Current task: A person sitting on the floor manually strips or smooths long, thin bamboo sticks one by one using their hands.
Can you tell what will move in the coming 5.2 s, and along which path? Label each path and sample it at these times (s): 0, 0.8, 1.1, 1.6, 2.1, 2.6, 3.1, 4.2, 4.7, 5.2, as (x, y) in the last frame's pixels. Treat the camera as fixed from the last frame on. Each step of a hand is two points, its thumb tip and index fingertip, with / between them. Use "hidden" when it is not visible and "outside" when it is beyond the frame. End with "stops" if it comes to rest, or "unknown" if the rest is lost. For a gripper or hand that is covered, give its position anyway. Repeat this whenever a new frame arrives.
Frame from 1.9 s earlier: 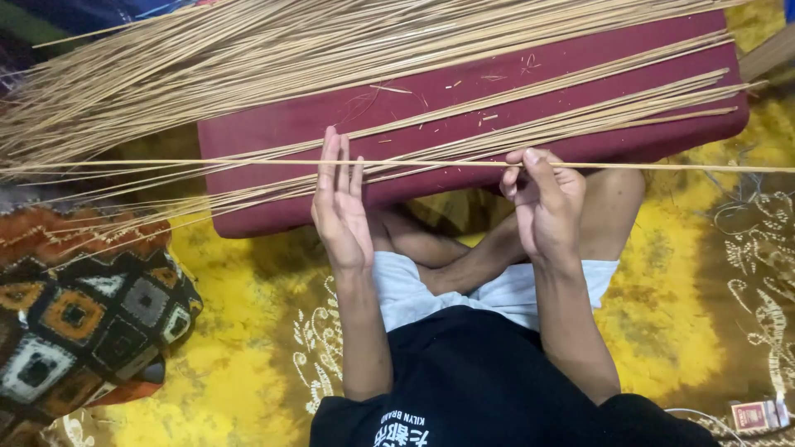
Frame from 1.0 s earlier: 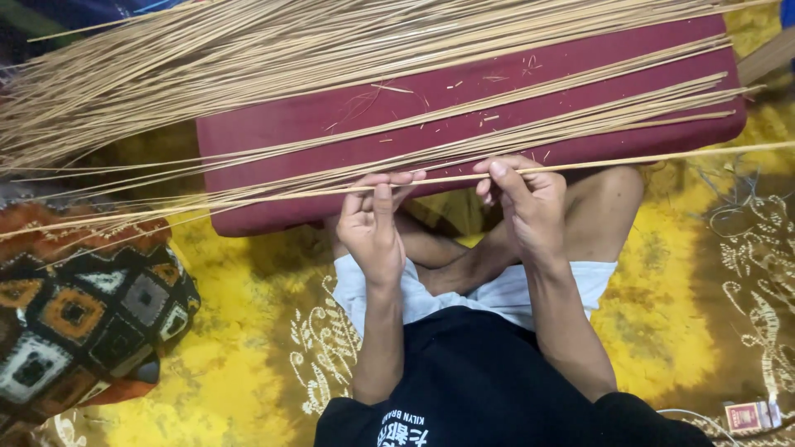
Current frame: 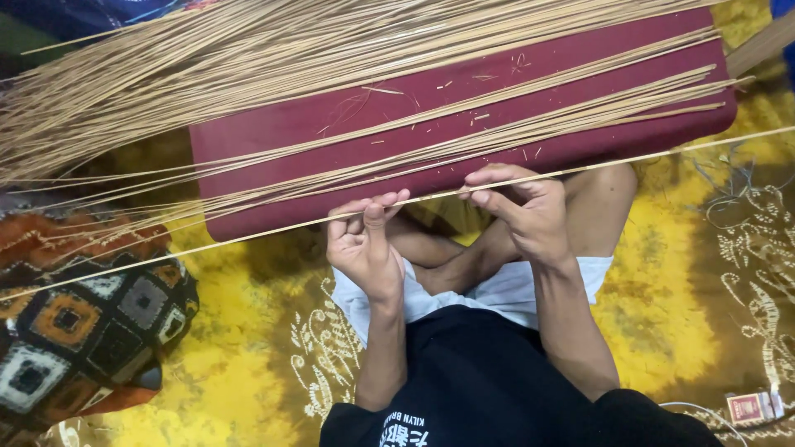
long thin bamboo stick: (410, 201) (405, 200) (406, 207) (399, 213) (399, 205) (390, 216) (393, 206) stops
left hand: (372, 202)/(369, 205) (379, 201)/(378, 205) (399, 204)/(395, 208) (393, 208)/(408, 206) (370, 207)/(387, 203) (391, 211)/(407, 207) (378, 205)/(396, 201) (369, 209)/(385, 203) (357, 209)/(376, 204) (366, 211)/(383, 209)
right hand: (466, 198)/(466, 180) (514, 187)/(528, 186) (455, 196)/(456, 189) (460, 184)/(461, 183) (540, 161)/(545, 144) (463, 193)/(459, 180) (482, 187)/(471, 215) (494, 179)/(488, 181) (483, 180)/(477, 172) (513, 172)/(509, 181)

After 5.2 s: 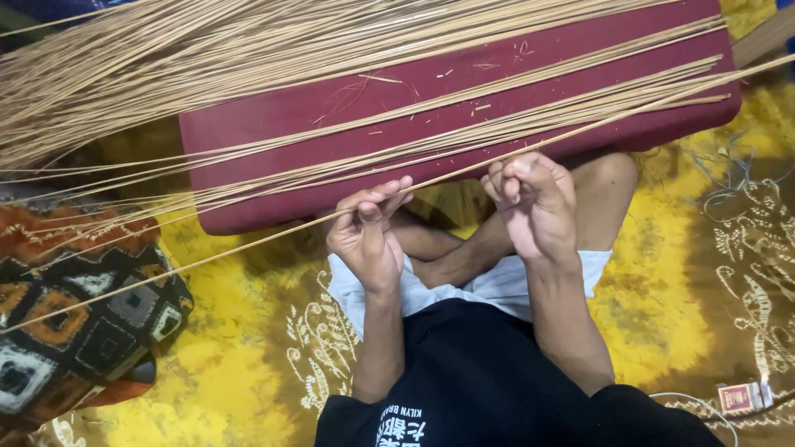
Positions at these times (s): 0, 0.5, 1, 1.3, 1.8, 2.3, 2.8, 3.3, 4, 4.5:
long thin bamboo stick: (391, 195) (392, 204) (381, 206) (376, 206) (378, 205) (372, 218) (380, 212) (369, 217) (331, 221) (310, 220)
left hand: (362, 203)/(380, 200) (399, 194)/(402, 193) (403, 193)/(394, 194) (388, 196)/(381, 201) (385, 196)/(384, 199) (402, 201)/(402, 206) (385, 205)/(386, 207) (383, 206)/(386, 209) (398, 200)/(394, 202) (368, 205)/(367, 205)
right hand: (515, 163)/(509, 172) (491, 176)/(486, 171) (503, 172)/(485, 173) (494, 190)/(493, 155) (488, 192)/(481, 185) (502, 175)/(490, 181) (464, 214)/(467, 209) (487, 191)/(468, 201) (495, 182)/(478, 184) (495, 197)/(488, 187)

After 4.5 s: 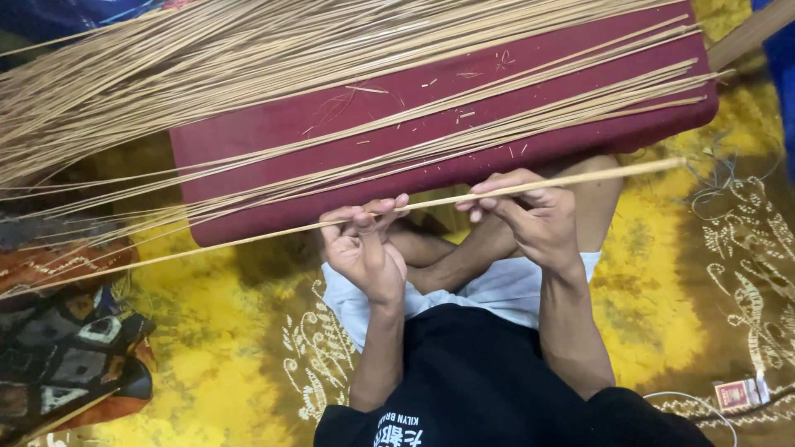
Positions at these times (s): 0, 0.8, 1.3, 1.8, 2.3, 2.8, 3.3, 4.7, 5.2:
long thin bamboo stick: (298, 230) (302, 234) (270, 229) (233, 227) (228, 220) (224, 221) (224, 219) (371, 121) (375, 120)
left hand: (356, 212)/(356, 212) (375, 209)/(374, 212) (384, 201)/(375, 203) (390, 200)/(387, 200) (375, 201)/(374, 197) (369, 200)/(367, 197) (368, 202)/(371, 200) (226, 153)/(242, 141) (232, 145)/(242, 156)
right hand: (482, 200)/(475, 191) (520, 165)/(498, 188) (497, 183)/(490, 184) (507, 176)/(492, 182) (505, 206)/(497, 175) (521, 181)/(502, 174) (528, 192)/(510, 183) (656, 44)/(718, 19) (673, 29)/outside

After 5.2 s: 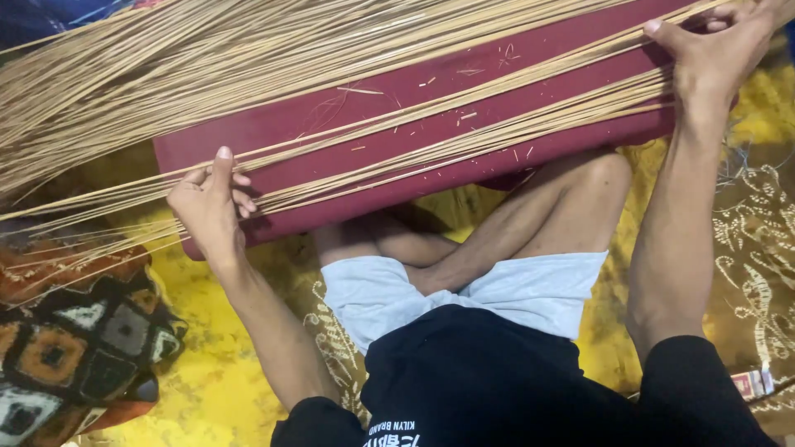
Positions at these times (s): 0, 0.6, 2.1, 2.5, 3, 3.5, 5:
left hand: (223, 153)/(233, 163) (237, 162)/(240, 182) (309, 144)/(302, 136) (303, 142)/(299, 134) (301, 143)/(298, 134) stops
right hand: (665, 22)/outside (637, 31)/(705, 17) (533, 69)/(536, 63) (534, 72)/(536, 66) (536, 74)/(534, 61) (535, 71)/(534, 65) (529, 75)/(535, 74)

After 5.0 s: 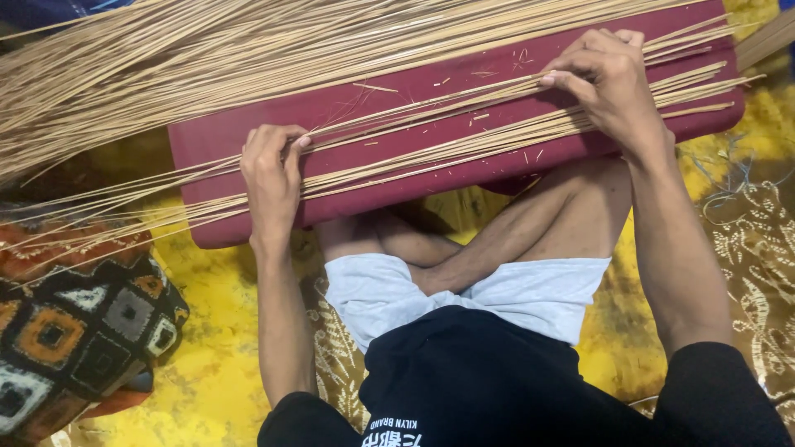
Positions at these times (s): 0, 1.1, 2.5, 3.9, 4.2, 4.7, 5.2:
long thin bamboo stick: hidden hidden (477, 151) (653, 143) (651, 141) (648, 159) (643, 166)
left hand: (306, 136)/(306, 133) (321, 152)/(312, 137) (374, 162)/(388, 153) (350, 192)/(378, 183) (384, 189)/(408, 189) (401, 205)/(401, 186) (411, 201)/(417, 184)
right hand: (542, 80)/(547, 79) (539, 94)/(539, 80) (554, 120)/(641, 88) (505, 145)/(485, 160) (500, 149)/(482, 164) (487, 166)/(473, 180) (480, 175)/(465, 187)

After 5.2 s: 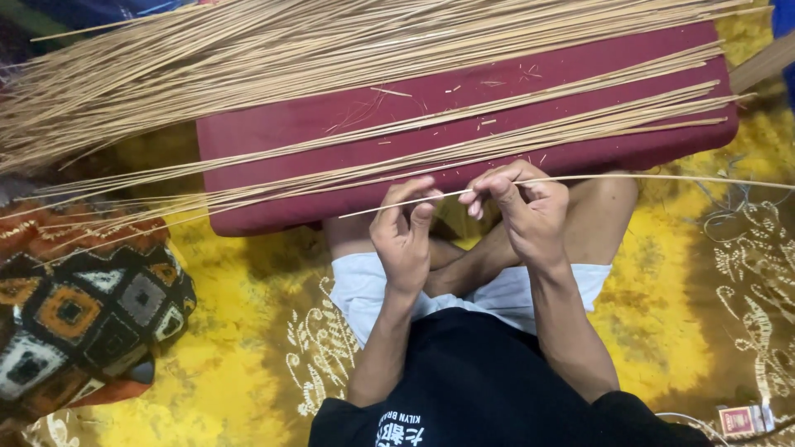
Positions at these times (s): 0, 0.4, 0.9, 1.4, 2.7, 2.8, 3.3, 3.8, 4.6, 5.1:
long thin bamboo stick: (652, 176) (647, 177) (619, 177) (614, 189) (599, 206) (599, 205) (587, 196) (579, 201) (536, 200) (522, 199)
left hand: (429, 199)/(435, 185) (437, 194)/(445, 190) (433, 202)/(440, 200) (441, 201)/(447, 192) (422, 198)/(425, 219) (421, 198)/(424, 222) (428, 200)/(431, 203) (404, 202)/(428, 227) (409, 205)/(424, 211) (423, 200)/(436, 209)
right hand: (495, 179)/(481, 191) (484, 189)/(472, 199) (487, 188)/(480, 199) (475, 196)/(470, 200) (446, 215)/(448, 219) (446, 212)/(447, 219) (461, 201)/(452, 201) (451, 208)/(451, 211) (458, 204)/(456, 209) (458, 204)/(455, 205)

